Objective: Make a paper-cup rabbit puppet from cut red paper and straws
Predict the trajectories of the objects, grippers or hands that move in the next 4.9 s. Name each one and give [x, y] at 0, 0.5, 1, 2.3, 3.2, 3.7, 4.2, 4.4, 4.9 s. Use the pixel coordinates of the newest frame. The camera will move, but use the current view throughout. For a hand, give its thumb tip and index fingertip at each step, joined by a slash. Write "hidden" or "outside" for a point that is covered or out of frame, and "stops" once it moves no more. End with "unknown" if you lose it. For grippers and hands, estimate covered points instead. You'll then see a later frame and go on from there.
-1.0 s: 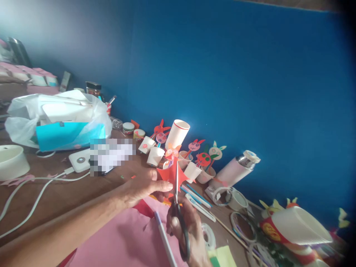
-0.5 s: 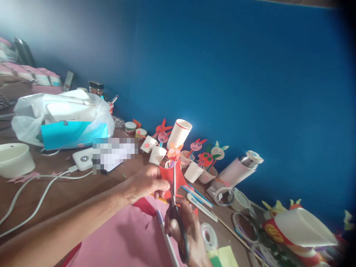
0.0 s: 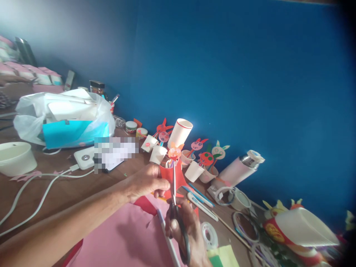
red paper piece: [173, 177] [172, 178] [173, 180] [180, 180] [178, 182] [177, 183] [178, 183] [183, 181] [181, 183]
left hand: [170, 186]/[169, 191] [169, 186]/[167, 191] [169, 188]/[170, 191] [172, 182]/[170, 188] [171, 185]/[167, 190] [169, 186]/[163, 190] [170, 184]/[164, 189] [175, 179]/[170, 188] [173, 187]/[167, 188]
right hand: [171, 223]/[170, 202] [169, 226]/[168, 204] [171, 221]/[169, 204] [174, 218]/[169, 205] [171, 220]/[168, 205] [171, 221]/[167, 204] [172, 219]/[168, 205] [176, 215]/[172, 201] [171, 223]/[170, 203]

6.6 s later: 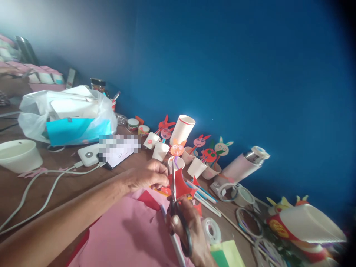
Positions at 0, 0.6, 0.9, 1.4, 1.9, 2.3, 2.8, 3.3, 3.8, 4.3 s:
left hand: [170, 183]/[165, 184] [168, 183]/[164, 184] [169, 182]/[163, 183] [177, 178]/[166, 182] [175, 180]/[165, 183] [172, 183]/[166, 184] [171, 184]/[164, 185] [171, 183]/[164, 185] [180, 179]/[174, 184] [179, 176]/[176, 180]
right hand: [169, 221]/[170, 205] [169, 219]/[170, 204] [168, 221]/[173, 206] [176, 214]/[174, 200] [175, 214]/[172, 200] [172, 218]/[172, 210] [171, 219]/[172, 209] [170, 223]/[173, 208] [178, 213]/[177, 203] [177, 213]/[175, 206]

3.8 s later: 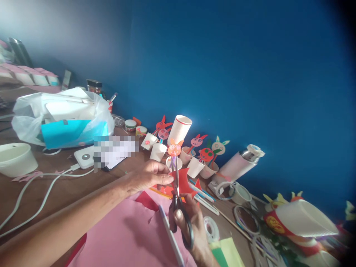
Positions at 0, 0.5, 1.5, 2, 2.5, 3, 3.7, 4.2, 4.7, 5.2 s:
black-handled scissors: [177, 199] [177, 199] [174, 202] [172, 203] [171, 203] [176, 200] [170, 203] stops
red paper piece: [183, 182] [183, 183] [180, 187] [167, 178] [167, 178] [174, 177] [167, 179] [166, 179] [167, 178] [168, 177]
left hand: [177, 179]/[171, 183] [176, 175]/[173, 180] [172, 179]/[166, 181] [168, 181]/[162, 182] [168, 182]/[165, 183] [175, 179]/[173, 181] [167, 183]/[163, 183] [166, 183]/[162, 182] [168, 182]/[162, 182] [169, 179]/[163, 180]
right hand: [176, 212]/[175, 202] [174, 212]/[173, 205] [171, 219]/[172, 195] [167, 221]/[171, 196] [166, 219]/[172, 200] [172, 215]/[173, 196] [166, 218]/[170, 202] [163, 218]/[171, 205] [165, 217]/[171, 204] [166, 218]/[171, 206]

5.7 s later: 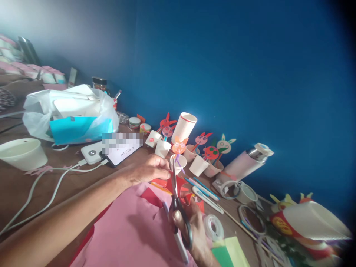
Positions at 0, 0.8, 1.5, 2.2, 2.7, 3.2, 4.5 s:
right hand: [171, 218]/[175, 204] [173, 219]/[176, 203] [171, 217]/[176, 207] [173, 213]/[178, 206] [173, 214]/[177, 201] [175, 210]/[174, 207] [174, 208]/[174, 204]

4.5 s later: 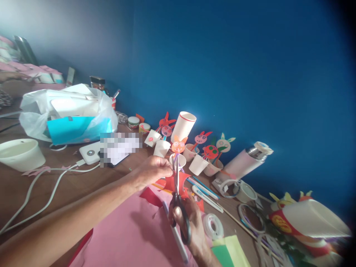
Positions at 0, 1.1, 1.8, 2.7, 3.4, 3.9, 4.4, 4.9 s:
right hand: [173, 208]/[174, 204] [173, 209]/[173, 211] [175, 206]/[179, 206] [173, 209]/[174, 207] [170, 213]/[176, 205] [170, 215]/[178, 204] [169, 213]/[173, 203] [167, 215]/[179, 200]

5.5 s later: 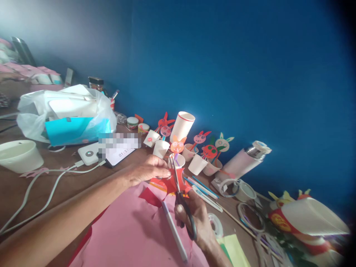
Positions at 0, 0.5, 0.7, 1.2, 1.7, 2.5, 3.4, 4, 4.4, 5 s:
black-handled scissors: [180, 195] [177, 195] [177, 195] [177, 196] [178, 196] [178, 198] [183, 198] [185, 199] [185, 199] [187, 196]
right hand: [175, 207]/[181, 198] [172, 211]/[179, 204] [176, 207]/[180, 206] [175, 208]/[177, 205] [176, 208]/[181, 209] [176, 208]/[181, 198] [178, 215]/[183, 201] [182, 211]/[184, 200] [184, 213]/[185, 201] [185, 209]/[187, 199]

